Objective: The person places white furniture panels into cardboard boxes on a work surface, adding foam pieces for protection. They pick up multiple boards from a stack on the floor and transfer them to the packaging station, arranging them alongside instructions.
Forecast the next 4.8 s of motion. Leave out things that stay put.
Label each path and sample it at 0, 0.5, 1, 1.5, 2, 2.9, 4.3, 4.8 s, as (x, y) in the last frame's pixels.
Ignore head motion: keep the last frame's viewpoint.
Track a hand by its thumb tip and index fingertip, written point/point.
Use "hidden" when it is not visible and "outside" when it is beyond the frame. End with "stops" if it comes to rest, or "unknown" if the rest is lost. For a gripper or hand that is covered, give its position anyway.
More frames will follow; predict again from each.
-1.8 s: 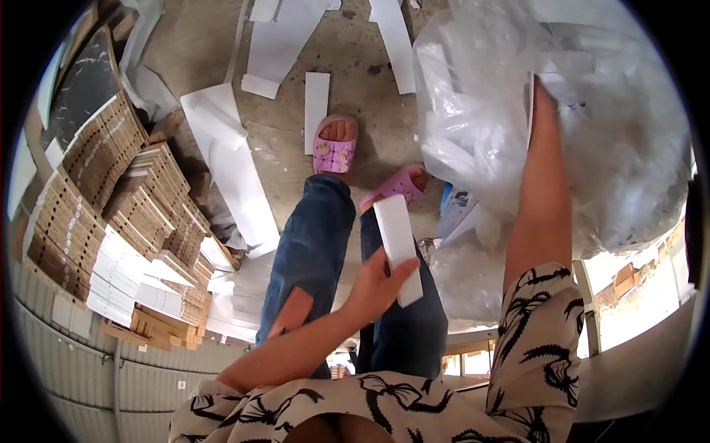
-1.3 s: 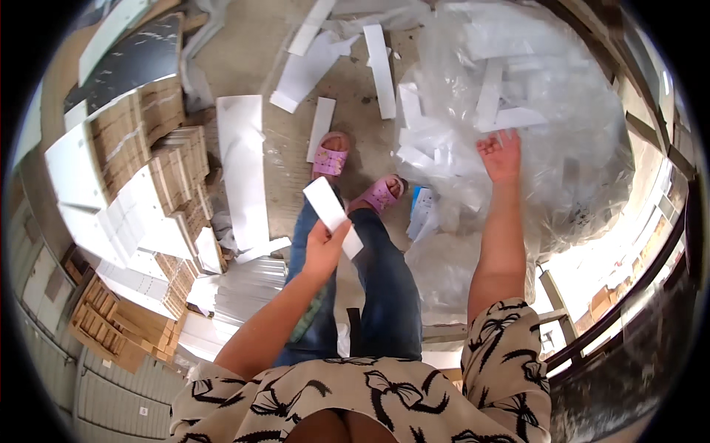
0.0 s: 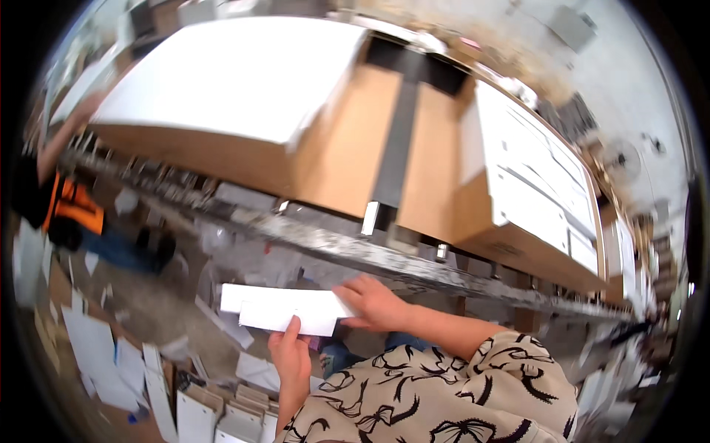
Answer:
short white foam strip: (287, 315) (598, 255) (569, 235) (570, 239) (572, 236) hidden hidden hidden
long white foam strip: (286, 298) (559, 219) (548, 226) (547, 228) (551, 226) hidden hidden hidden
left hand: (295, 322)/(292, 310) (534, 263)/(520, 224) (549, 235)/(540, 217) (542, 245)/(537, 235) (555, 244)/(554, 227) (424, 405)/(424, 407) (447, 415)/(441, 417) (466, 433)/(461, 438)
right hand: (350, 323)/(339, 288) (594, 252)/(597, 232) (585, 247)/(583, 228) (578, 242)/(577, 227) (578, 243)/(577, 232) (524, 298)/(516, 292) (491, 371)/(489, 368) (473, 413)/(467, 412)

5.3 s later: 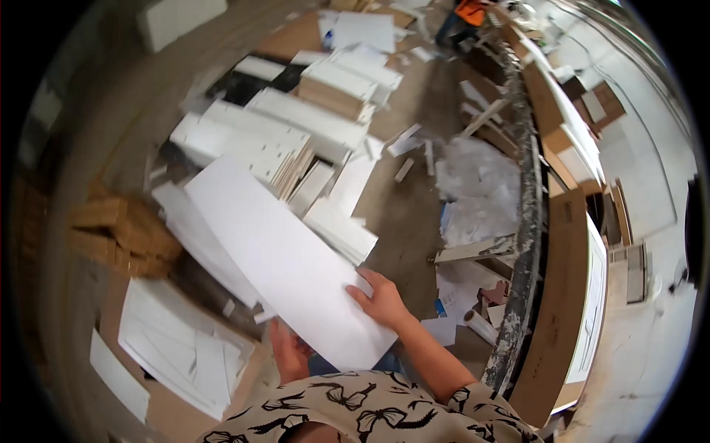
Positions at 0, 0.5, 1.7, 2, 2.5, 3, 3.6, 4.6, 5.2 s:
large white foam sheet: (286, 260) (519, 250) (560, 173) (564, 196) (607, 335) outside outside outside outside
large white foam sheet: hidden hidden (567, 283) (564, 302) (592, 370) stops
left hand: (288, 328)/(279, 317) (501, 271)/(492, 261) (566, 183)/(558, 181) (570, 201)/(561, 202) (595, 327)/(591, 326) outside outside/(499, 441) outside (340, 442)/(339, 438)
right hand: (349, 290)/(360, 273) (534, 307)/(544, 293) (569, 328)/(574, 323) (567, 339)/(566, 339) (597, 396)/(596, 386) outside outside outside outside

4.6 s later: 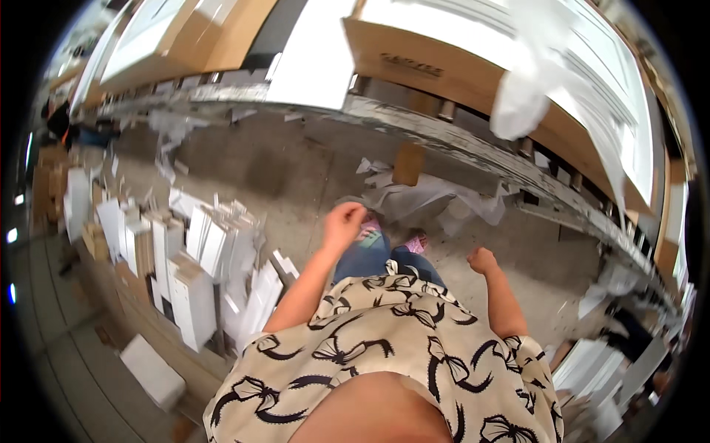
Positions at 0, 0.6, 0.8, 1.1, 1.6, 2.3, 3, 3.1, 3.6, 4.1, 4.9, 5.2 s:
long narrow cardboard box: (408, 163) (408, 163) (396, 142) (413, 146) (465, 211) (163, 120) (634, 107) (627, 94) (600, 80) (595, 78) (599, 66) (599, 66)
long narrow cardboard box: hidden (407, 132) (407, 132) (419, 135) (415, 146) (223, 249) (189, 135) (232, 112) (312, 58) (292, 59) (294, 43) (377, 2)
small white foam block: hidden hidden hidden hidden hidden hidden (565, 111) (565, 111) (565, 111) (565, 111) (560, 105) (604, 112)
left hand: (363, 211)/(361, 208) (361, 230)/(358, 229) (369, 211)/(368, 209) (402, 177)/(394, 167) (404, 169)/(391, 147) (233, 284)/(227, 267) (249, 273)/(222, 212) (285, 244)/(253, 179) (376, 167)/(312, 101) (370, 169)/(300, 108) (345, 169)/(293, 98) (426, 189)/(398, 85)
right hand: (467, 253)/(473, 251) (407, 157)/(437, 149) (396, 135)/(428, 127) (424, 148)/(437, 133) (484, 234)/(493, 219) (438, 352)/(467, 187) (632, 96)/(625, 96) (623, 83)/(618, 83) (590, 85)/(603, 78) (582, 80)/(585, 68) (551, 116)/(554, 91) (567, 123)/(567, 90)

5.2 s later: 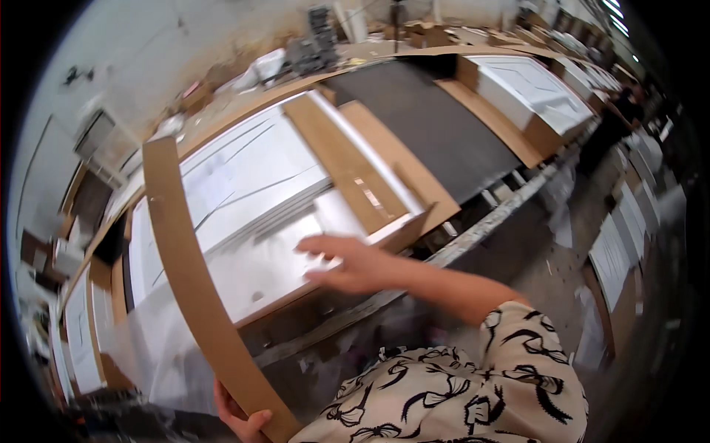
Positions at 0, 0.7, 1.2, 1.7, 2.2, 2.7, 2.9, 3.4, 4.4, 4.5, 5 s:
long narrow cardboard box: (194, 288) (589, 193) (622, 162) (608, 99) (581, 80) (562, 86) (563, 89) stops
left hand: (266, 409)/(223, 363) (581, 238)/(571, 205) (580, 123)/(575, 123) (582, 121)/(580, 109) (584, 126)/(575, 115) (587, 128)/(580, 119) (588, 130)/(582, 122) (582, 128)/(583, 122) (580, 120)/(582, 121) (582, 122)/(583, 122) (582, 126)/(582, 124)
right hand: (315, 280)/(303, 246) (593, 206)/(578, 196) (627, 173)/(619, 168) (616, 106)/(609, 101) (582, 76)/(574, 74) (564, 88)/(561, 81) (565, 91)/(562, 84) (566, 88)/(561, 82) (566, 87)/(561, 82) (567, 86)/(561, 83) (563, 91)/(559, 83)

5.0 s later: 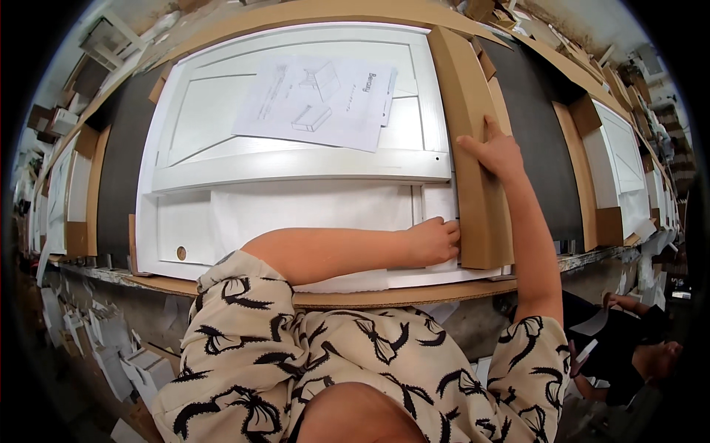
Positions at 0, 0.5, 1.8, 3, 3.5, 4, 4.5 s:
small white foam block: (440, 216) (438, 224) (413, 251) hidden hidden hidden hidden
left hand: (441, 253)/(449, 247) (425, 256)/(433, 249) (360, 260)/(376, 245) (215, 388)/(212, 385) (217, 391)/(220, 391) (175, 385)/(179, 386) (141, 381)/(144, 382)
right hand: (461, 141)/(489, 118) (458, 148)/(481, 121) (467, 150)/(474, 133) (148, 330)/(137, 329) (136, 321)/(135, 318) (135, 344)/(137, 342) (117, 323)/(119, 318)

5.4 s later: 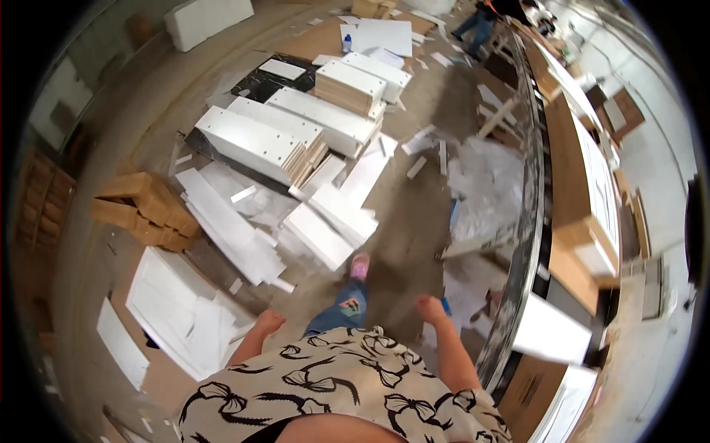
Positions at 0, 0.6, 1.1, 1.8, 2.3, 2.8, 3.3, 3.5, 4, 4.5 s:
short white panel with four holes: (352, 78) (352, 78) (352, 78) (351, 83) (368, 79) (379, 91) (329, 127) (338, 133) (341, 119) (346, 134)
medium white panel with holes: (377, 69) (377, 69) (377, 69) (365, 70) (379, 72) (363, 76) (302, 133) (311, 132) (318, 110) (314, 136)
long white panel with small holes: (322, 114) (322, 114) (322, 114) (322, 114) (322, 114) (322, 114) (322, 114) (321, 114) (318, 109) (293, 121)
left hand: (279, 321)/(277, 321) (362, 172)/(356, 177) (379, 130)/(375, 136) (363, 97)/(359, 105) (382, 91)/(377, 99) (385, 97)/(383, 103) (345, 145)/(341, 155) (354, 148)/(351, 155) (356, 128)/(350, 136) (366, 144)/(361, 152)
right hand: (412, 303)/(414, 301) (445, 190)/(446, 192) (389, 74)/(388, 72) (389, 81)/(393, 75) (405, 84)/(404, 90) (405, 91)/(407, 99) (343, 129)/(340, 119) (355, 140)/(349, 128) (367, 117)/(375, 125) (304, 112)/(313, 118)

